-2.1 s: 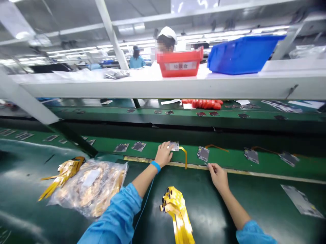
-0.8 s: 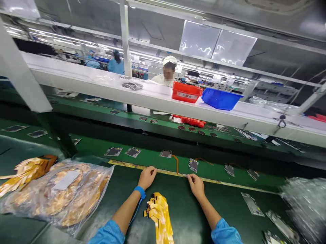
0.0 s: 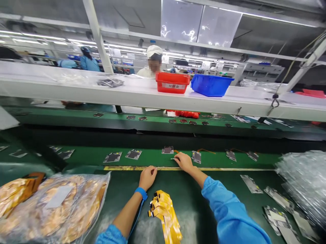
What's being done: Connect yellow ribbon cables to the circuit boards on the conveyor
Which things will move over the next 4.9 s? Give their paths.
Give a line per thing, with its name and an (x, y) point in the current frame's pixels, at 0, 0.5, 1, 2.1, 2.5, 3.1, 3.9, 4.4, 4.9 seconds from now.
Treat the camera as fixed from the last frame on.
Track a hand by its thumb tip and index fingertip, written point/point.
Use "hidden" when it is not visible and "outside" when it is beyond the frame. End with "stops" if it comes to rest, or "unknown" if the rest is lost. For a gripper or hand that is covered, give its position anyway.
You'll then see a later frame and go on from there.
yellow ribbon cable: (178, 152) (188, 145) stops
small grey circuit board: (133, 155) (133, 155) (133, 155) (133, 155) (133, 155) (133, 155) (155, 151) (160, 150) (162, 149)
yellow ribbon cable: hidden hidden hidden hidden hidden hidden (160, 163) (167, 156) (169, 156)
left hand: (156, 168)/(155, 174) (156, 168)/(154, 175) (156, 169)/(154, 175) (156, 169)/(155, 176) (157, 170)/(157, 176) (157, 169)/(158, 172) (158, 159)/(159, 159) (164, 158)/(162, 158) (160, 161)/(164, 159)
right hand: (176, 159)/(174, 158) (177, 155)/(177, 157) (178, 157)/(176, 157) (177, 160)/(176, 160) (171, 174)/(171, 176) (165, 199)/(166, 196) (166, 170)/(167, 172) (169, 156)/(169, 159) (169, 157)/(169, 159)

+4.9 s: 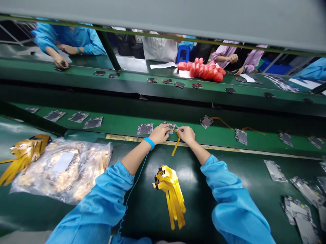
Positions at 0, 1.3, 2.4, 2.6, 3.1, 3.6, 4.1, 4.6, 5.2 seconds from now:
small grey circuit board: (169, 127) (175, 129) (178, 130) stops
yellow ribbon cable: (178, 142) (187, 141) (212, 133) stops
small grey circuit board: (145, 129) (145, 129) (145, 129) (145, 129) (167, 131) (170, 131) (172, 132) (175, 132) (179, 132)
yellow ribbon cable: hidden hidden hidden hidden hidden (183, 163) (185, 149) (189, 148) (195, 148)
left hand: (167, 133)/(171, 131) (179, 139)/(183, 132) (173, 138)/(173, 142) (172, 137)/(172, 141) (169, 131)/(169, 133) (174, 131)/(173, 131) (174, 139)/(176, 136) (175, 139)/(179, 136) (180, 141)/(182, 137)
right hand: (177, 130)/(177, 131) (184, 127)/(185, 131) (189, 137)/(190, 138) (172, 166)/(175, 161) (168, 166)/(172, 166) (182, 143)/(183, 145) (182, 132)/(182, 133) (185, 132)/(185, 133) (188, 132)/(188, 134)

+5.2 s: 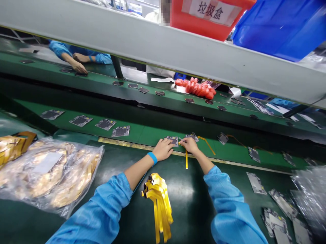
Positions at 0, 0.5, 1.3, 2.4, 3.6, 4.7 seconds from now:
small grey circuit board: (173, 141) (175, 141) (177, 144) (193, 144) stops
yellow ribbon cable: (186, 156) (189, 156) (194, 158) (203, 139) stops
small grey circuit board: (121, 131) (121, 131) (121, 131) (121, 131) (140, 136) (148, 137)
left hand: (172, 150)/(175, 146) (185, 153)/(182, 144) (179, 150)/(178, 149) (166, 145)/(164, 152) (147, 138)/(148, 139) (155, 144)/(158, 140)
right hand: (180, 142)/(180, 144) (182, 142)/(183, 144) (189, 144)/(189, 146) (159, 181)/(161, 178) (158, 138)/(159, 140) (162, 137)/(162, 137)

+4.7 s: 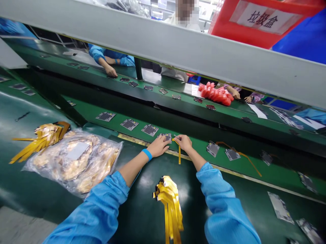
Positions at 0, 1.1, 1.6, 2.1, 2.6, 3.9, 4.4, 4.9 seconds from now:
small grey circuit board: (166, 138) (171, 140) (173, 142) (176, 144) (194, 140) stops
yellow ribbon cable: (179, 151) (187, 154) (190, 155) (193, 159) (213, 144) stops
small grey circuit board: (150, 129) (150, 129) (150, 129) (150, 129) (150, 129) (174, 137) (176, 138) (178, 139)
yellow ribbon cable: hidden hidden hidden hidden hidden (179, 185) (182, 154) (185, 155)
left hand: (168, 146)/(171, 141) (179, 151)/(178, 143) (184, 152)/(182, 144) (181, 154)/(179, 152) (174, 149)/(171, 155) (176, 140)/(175, 139) (172, 144)/(176, 143) (175, 147)/(179, 144)
right hand: (175, 139)/(175, 139) (180, 140)/(180, 142) (182, 141)/(181, 142) (184, 144)/(185, 145) (185, 148)/(185, 149) (177, 171)/(178, 173) (183, 142)/(183, 143) (186, 143)/(185, 143)

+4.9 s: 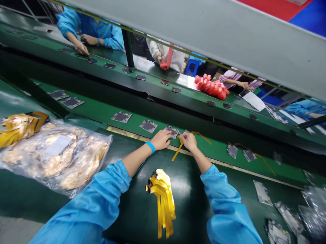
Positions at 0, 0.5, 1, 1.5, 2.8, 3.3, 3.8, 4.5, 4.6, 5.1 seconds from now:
small grey circuit board: (186, 134) (186, 134) (186, 134) (186, 134) (199, 142) (211, 146) stops
small grey circuit board: (172, 132) (175, 133) (178, 134) (181, 135) (195, 135) stops
yellow ribbon cable: (179, 149) (181, 149) (185, 151) (187, 151) (216, 144) stops
small grey circuit board: (149, 126) (149, 126) (149, 126) (149, 126) (149, 126) (149, 126) (175, 134) (183, 134) (184, 134) (190, 136)
yellow ribbon cable: hidden hidden hidden hidden hidden hidden hidden (186, 167) (187, 162) (184, 154)
left hand: (169, 141)/(173, 137) (171, 142)/(176, 139) (174, 144)/(179, 140) (182, 147)/(184, 140) (178, 147)/(175, 149) (174, 143)/(171, 148) (175, 138)/(174, 140) (180, 138)/(179, 138) (180, 137)/(179, 138) (178, 144)/(181, 142)
right hand: (180, 136)/(179, 137) (183, 137)/(182, 137) (185, 138)/(184, 140) (187, 138)/(187, 140) (196, 138)/(197, 140) (163, 177)/(165, 173) (162, 174)/(161, 174) (184, 151)/(183, 153) (186, 147)/(185, 149) (187, 140)/(186, 141)

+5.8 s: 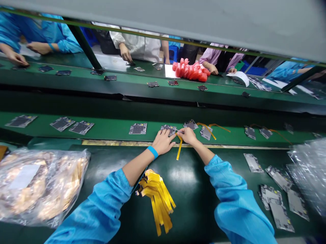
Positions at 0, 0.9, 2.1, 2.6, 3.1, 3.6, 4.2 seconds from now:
yellow ribbon cable: (180, 146) (188, 148) (204, 133) stops
small grey circuit board: (138, 129) (138, 129) (138, 129) (158, 128) (159, 130) (160, 130) (162, 130)
yellow ribbon cable: hidden hidden hidden (172, 173) (174, 147) (175, 146) (178, 146)
left hand: (175, 142)/(175, 135) (170, 141)/(169, 141) (159, 133)/(158, 141) (162, 131)/(160, 132) (161, 132)/(161, 133) (163, 139)/(165, 134) (166, 139)/(167, 134)
right hand: (177, 133)/(177, 134) (182, 135)/(182, 136) (152, 175)/(153, 174) (164, 157)/(165, 159) (171, 134)/(171, 134) (171, 131)/(171, 131) (175, 132)/(174, 132)

